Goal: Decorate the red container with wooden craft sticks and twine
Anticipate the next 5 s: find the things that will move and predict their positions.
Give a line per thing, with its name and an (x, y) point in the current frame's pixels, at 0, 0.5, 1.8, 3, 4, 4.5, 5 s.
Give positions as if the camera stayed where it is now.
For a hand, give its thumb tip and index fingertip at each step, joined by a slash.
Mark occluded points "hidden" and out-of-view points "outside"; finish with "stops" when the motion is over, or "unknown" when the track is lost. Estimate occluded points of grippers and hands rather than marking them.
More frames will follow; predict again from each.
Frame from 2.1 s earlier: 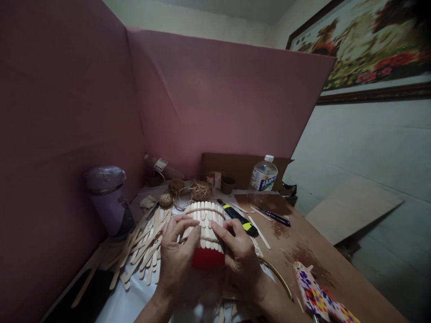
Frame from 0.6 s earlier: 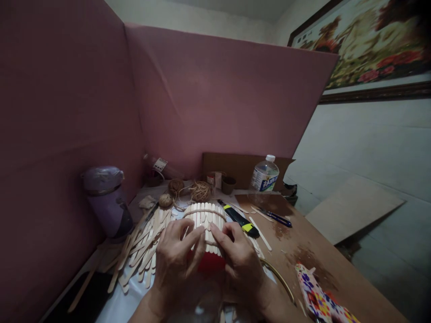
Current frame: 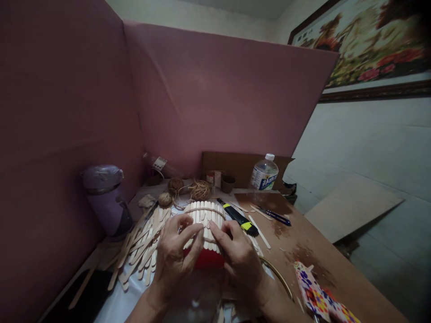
right hand: (222, 245)/(209, 221) (216, 246)/(209, 221) (217, 246)/(208, 220) (214, 248)/(208, 223) (216, 246)/(209, 224) (214, 244)/(208, 222) (213, 244)/(207, 222)

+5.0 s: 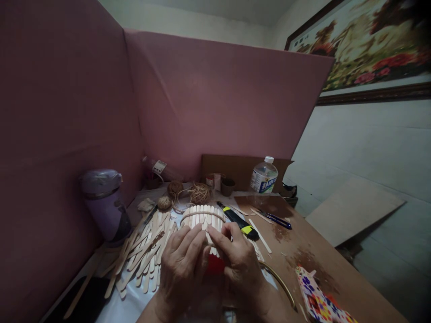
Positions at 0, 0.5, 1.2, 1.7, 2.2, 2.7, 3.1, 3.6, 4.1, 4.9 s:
red container covered with craft sticks and twine: (205, 233) (205, 233) (206, 234) (205, 234) (205, 235) (206, 234) (206, 235) (206, 237) (208, 241) (207, 244)
floral-patterned hot glue gun: (321, 303) (321, 303) (321, 303) (321, 303) (321, 303) (321, 303) (321, 303) (321, 303) (321, 303) (334, 293)
left hand: (202, 245)/(208, 233) (202, 245)/(207, 235) (201, 243)/(207, 229) (202, 242)/(209, 231) (202, 242)/(209, 230) (201, 242)/(207, 233) (204, 244)/(211, 235) (209, 247)/(213, 233) stops
right hand: (213, 249)/(206, 227) (214, 251)/(208, 227) (216, 251)/(208, 227) (214, 251)/(209, 226) (212, 251)/(207, 225) (212, 253)/(208, 229) (216, 249)/(209, 232) (226, 244)/(213, 235) (239, 266)/(229, 255) (342, 297)/(335, 300)

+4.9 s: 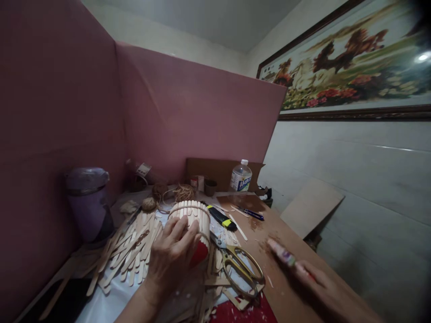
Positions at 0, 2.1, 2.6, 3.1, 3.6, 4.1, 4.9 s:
floral-patterned hot glue gun: (290, 260) hidden hidden (223, 216) stops

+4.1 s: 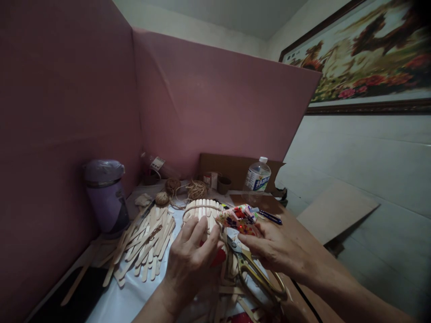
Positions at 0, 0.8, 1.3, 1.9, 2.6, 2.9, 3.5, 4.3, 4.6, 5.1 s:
floral-patterned hot glue gun: (242, 221) (242, 222) (239, 223) (242, 221) (244, 218) (245, 217) (295, 244) (298, 256) stops
right hand: (235, 235)/(234, 239) (235, 237)/(243, 242) (234, 238)/(238, 241) (236, 237)/(243, 243) (237, 231)/(241, 237) (238, 230)/(251, 238) (299, 245)/(291, 242) (227, 225)/(223, 228) (222, 223)/(218, 222) (222, 228)/(219, 228)

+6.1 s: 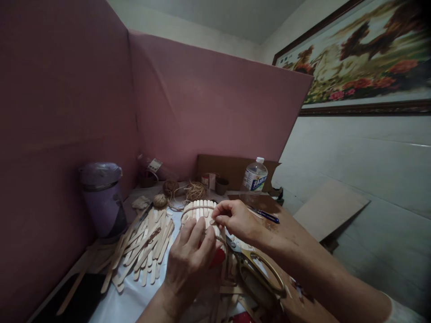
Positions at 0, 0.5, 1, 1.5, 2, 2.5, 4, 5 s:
right hand: (220, 220)/(213, 222) (226, 217)/(217, 217) (223, 239)/(210, 224) (221, 238)/(208, 226) (226, 232)/(211, 221) (229, 233)/(212, 221) (221, 235)/(207, 222) (234, 230)/(216, 222)

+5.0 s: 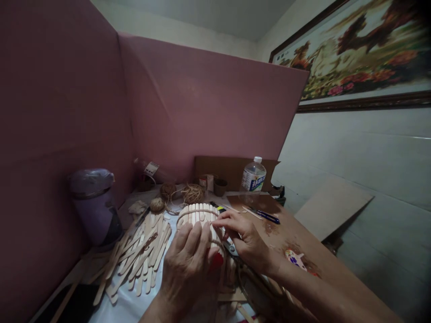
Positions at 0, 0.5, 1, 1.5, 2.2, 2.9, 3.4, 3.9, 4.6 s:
floral-patterned hot glue gun: (296, 260) (296, 260) (296, 260) (296, 260) (296, 260) (296, 260) (308, 281) (283, 261) (231, 221)
left hand: (211, 244)/(211, 228) (212, 244)/(212, 228) (212, 244)/(212, 227) (200, 243)/(205, 230) (205, 248)/(206, 237) (191, 233)/(200, 229) (194, 235)/(202, 236) (195, 242)/(199, 239) (205, 249)/(202, 244)
right hand: (231, 235)/(211, 227) (229, 234)/(209, 227) (228, 232)/(209, 225) (209, 245)/(212, 212) (220, 257)/(210, 221) (271, 251)/(262, 236) (319, 297)/(311, 281) unknown

